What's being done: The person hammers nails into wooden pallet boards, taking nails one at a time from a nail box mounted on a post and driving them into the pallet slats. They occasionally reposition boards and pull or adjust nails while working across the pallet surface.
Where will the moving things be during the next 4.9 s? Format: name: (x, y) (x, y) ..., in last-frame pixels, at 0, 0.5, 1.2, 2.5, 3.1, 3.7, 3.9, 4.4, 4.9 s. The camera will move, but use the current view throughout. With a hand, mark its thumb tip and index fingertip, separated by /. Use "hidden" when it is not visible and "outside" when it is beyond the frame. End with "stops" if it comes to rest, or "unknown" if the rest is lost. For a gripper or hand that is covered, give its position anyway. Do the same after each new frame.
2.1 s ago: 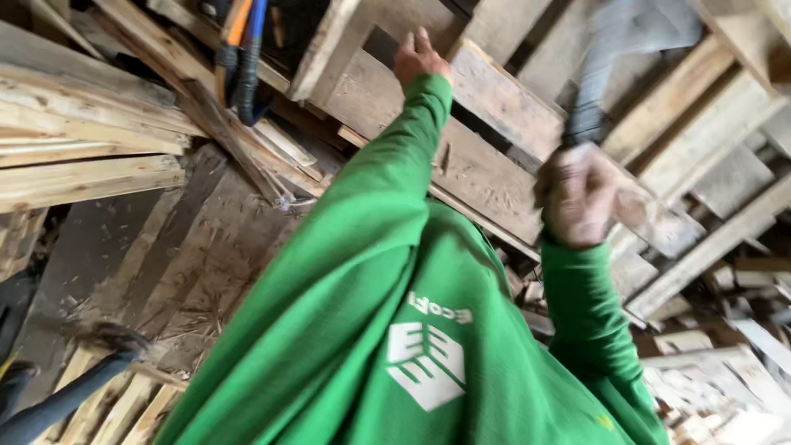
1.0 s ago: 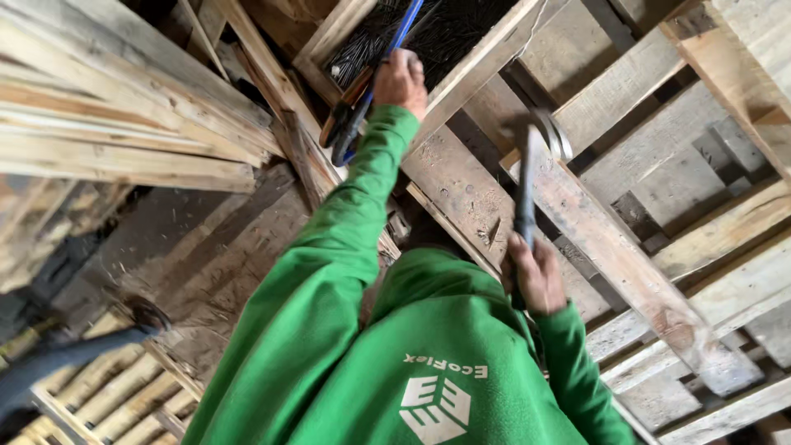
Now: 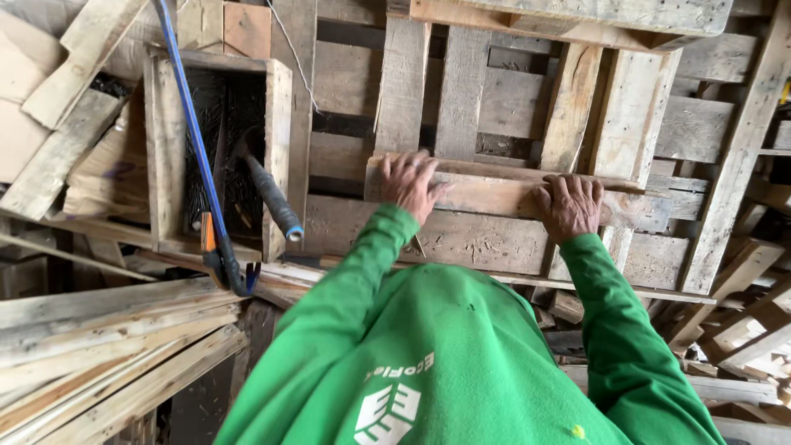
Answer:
small wooden pallet: (525, 109) (550, 126) (561, 175) (495, 130) (626, 156) (540, 134) (542, 141) (552, 171) (524, 148)
left hand: (448, 185)/(428, 163) (459, 197)/(432, 189) (463, 288)/(429, 260) (377, 307)/(358, 258) (369, 277)/(360, 232) (360, 231)/(340, 244) (353, 235)/(346, 243) (353, 221)/(338, 233) (313, 179)/(303, 194)
right hand: (533, 187)/(545, 178) (549, 189)/(558, 198) (536, 238)/(527, 249) outside (772, 185)/(741, 162) (652, 244)/(620, 227) (657, 255)/(625, 239) (626, 310)/(600, 291) (581, 296)/(554, 280)

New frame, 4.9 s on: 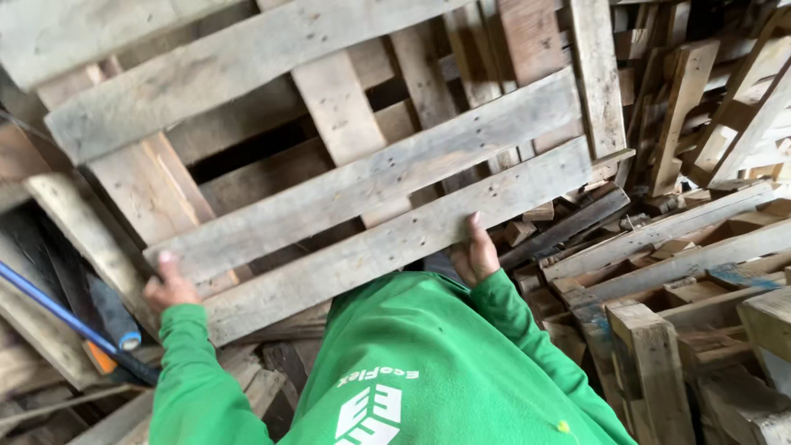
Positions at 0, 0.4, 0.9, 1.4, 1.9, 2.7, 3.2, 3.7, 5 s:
claw hammer with dark grip: (99, 294) (99, 294) (99, 294) (99, 294) (99, 294) (63, 257) (196, 140) (204, 152) (45, 66)
small wooden pallet: (334, 99) (325, 106) (334, 98) (333, 79) stops
left hand: (160, 243)/(171, 255) (219, 228)/(174, 222) (311, 127)/(303, 126) (310, 115)/(300, 106) (221, 248)/(223, 233) (163, 237)/(167, 242) (133, 215)/(134, 207) (152, 178)/(167, 185) (166, 198)/(181, 205)
right hand: (478, 211)/(456, 204) (460, 219)/(447, 229) (447, 94)/(450, 77) (440, 74)/(447, 72) (344, 136)/(336, 125) (241, 201)/(242, 196) (217, 166)/(232, 162) (231, 193)/(234, 169) (113, 142)/(122, 123)

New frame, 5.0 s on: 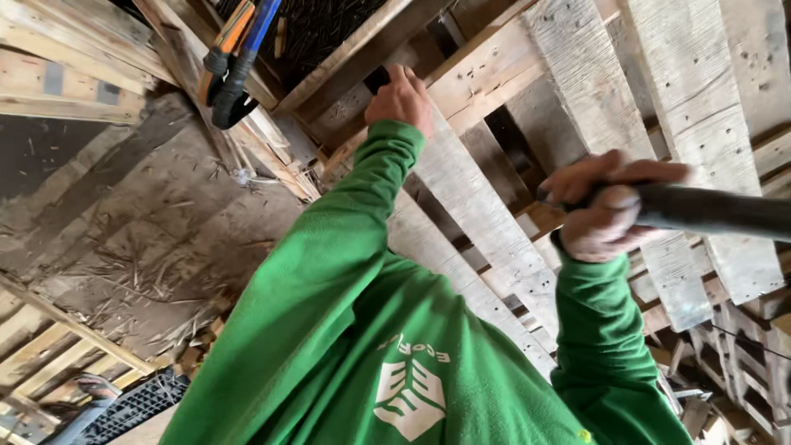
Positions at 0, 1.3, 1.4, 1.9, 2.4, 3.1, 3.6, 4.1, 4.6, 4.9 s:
claw hammer with dark grip: (704, 210) (595, 344) (603, 415) (650, 400) (605, 337) (524, 298) outside outside outside (652, 414)
left hand: (415, 71)/(403, 82) (462, 147)/(489, 139) (487, 190)/(512, 176) (504, 198)/(510, 187) (503, 192)/(505, 184) (494, 192)/(499, 182) (553, 313)/(538, 299) (548, 306)/(526, 298) (544, 305)/(523, 297) (549, 305)/(530, 300)
right hand: (594, 195)/(593, 172) (536, 374)/(532, 360) (551, 391)/(546, 362) (584, 368)/(587, 350) (572, 348)/(569, 331) (493, 320)/(499, 329) (583, 437)/(573, 423) outside outside/(593, 431) (604, 429)/(601, 408)

